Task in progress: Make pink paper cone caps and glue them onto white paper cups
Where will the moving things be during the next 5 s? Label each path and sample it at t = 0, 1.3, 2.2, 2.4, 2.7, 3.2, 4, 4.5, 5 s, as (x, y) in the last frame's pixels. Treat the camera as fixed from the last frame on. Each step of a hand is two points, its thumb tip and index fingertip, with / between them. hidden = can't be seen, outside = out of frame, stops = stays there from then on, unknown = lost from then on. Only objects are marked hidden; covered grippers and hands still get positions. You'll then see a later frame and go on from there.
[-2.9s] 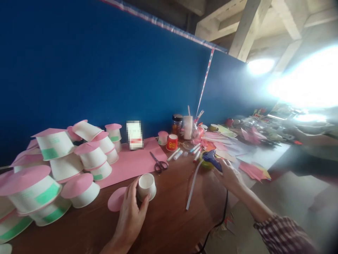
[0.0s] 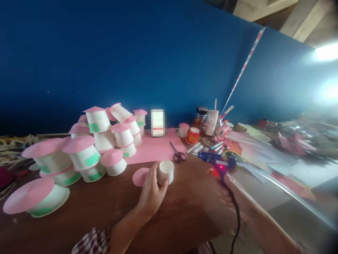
white paper cup: (166, 172) (170, 181) (169, 179) (169, 179) (170, 180) (169, 178) (168, 176) (168, 177) (170, 180)
blue hot glue gun: (218, 162) (198, 193) (203, 197) (206, 194) (202, 197) (208, 195) (206, 197) (204, 199) (200, 197)
left hand: (165, 178)/(160, 163) (174, 190)/(172, 167) (172, 188)/(170, 167) (172, 187)/(170, 167) (172, 188)/(171, 167) (172, 186)/(169, 166) (171, 184)/(168, 166) (171, 183)/(168, 165) (174, 188)/(171, 168)
right hand: (222, 174)/(210, 173) (201, 204)/(196, 190) (205, 206)/(200, 194) (206, 202)/(203, 189) (203, 207)/(198, 192) (208, 209)/(202, 193) (207, 211)/(201, 196) (205, 212)/(201, 198) (203, 205)/(198, 191)

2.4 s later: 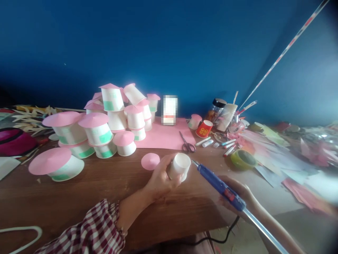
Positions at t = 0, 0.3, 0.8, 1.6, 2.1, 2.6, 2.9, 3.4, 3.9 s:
blue hot glue gun: (222, 188) (215, 190) (222, 189) (219, 191) (217, 192) (212, 190) (209, 193) (221, 199) (219, 195)
right hand: (216, 196)/(212, 182) (211, 199)/(206, 184) (216, 202)/(211, 186) (214, 204)/(209, 188) (213, 204)/(209, 191) (210, 197)/(206, 183) (212, 199)/(204, 185) (220, 204)/(212, 190) (216, 201)/(210, 188)

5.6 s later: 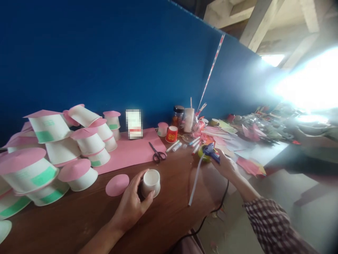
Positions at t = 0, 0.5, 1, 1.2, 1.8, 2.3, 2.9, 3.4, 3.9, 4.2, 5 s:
white paper cup: (151, 183) (149, 188) (146, 199) stops
pink paper cone cap: (117, 184) (117, 184) (117, 184) (121, 184) (123, 191) (145, 231) (152, 182) (150, 180) stops
left hand: (152, 190)/(148, 170) (152, 195)/(143, 170) (119, 187)/(117, 172) (122, 188)/(123, 178) (128, 195)/(127, 181) (146, 224)/(149, 196) (150, 173)/(148, 171) (150, 171)/(146, 171) (149, 172)/(146, 171) (149, 171)/(146, 171) (147, 172)/(146, 174)
right hand: (211, 158)/(214, 149) (216, 156)/(220, 144) (155, 195)/(158, 164) (149, 195)/(154, 166) (156, 196)/(155, 187) (154, 222)/(153, 225) (161, 177)/(163, 172) (158, 174)/(161, 170) (159, 173)/(161, 170) (156, 176)/(158, 172) (156, 178)/(158, 173)

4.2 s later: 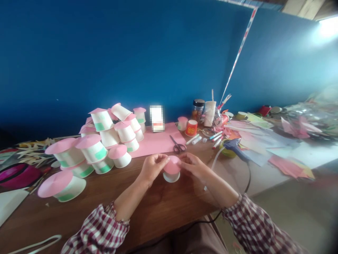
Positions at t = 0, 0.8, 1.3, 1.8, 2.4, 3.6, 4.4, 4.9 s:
white paper cup: (171, 176) (171, 176) (171, 176) (171, 176) (171, 176) (151, 156) (105, 150) (107, 150)
pink paper cone cap: (172, 165) (172, 164) (172, 164) (171, 164) (171, 163) (158, 144) (107, 137) (107, 138)
left hand: (170, 157)/(168, 158) (169, 157)/(168, 160) (170, 158)/(168, 160) (169, 158)/(168, 160) (166, 156)/(167, 161) (167, 191)/(170, 195) (173, 207)/(169, 207) (174, 206)/(169, 206)
right hand: (177, 161)/(179, 159) (177, 163)/(178, 160) (176, 164)/(178, 160) (176, 164)/(177, 161) (184, 166)/(182, 157) (159, 160)/(160, 148) (117, 151)/(120, 141) (118, 154)/(120, 142)

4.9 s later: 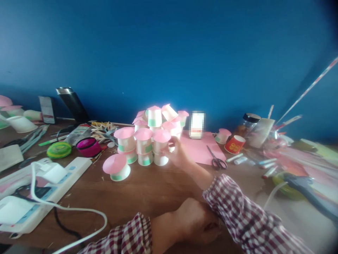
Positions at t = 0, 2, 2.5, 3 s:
pink paper cone cap: (161, 135) (167, 138) stops
right hand: (163, 151)/(166, 140) outside unknown

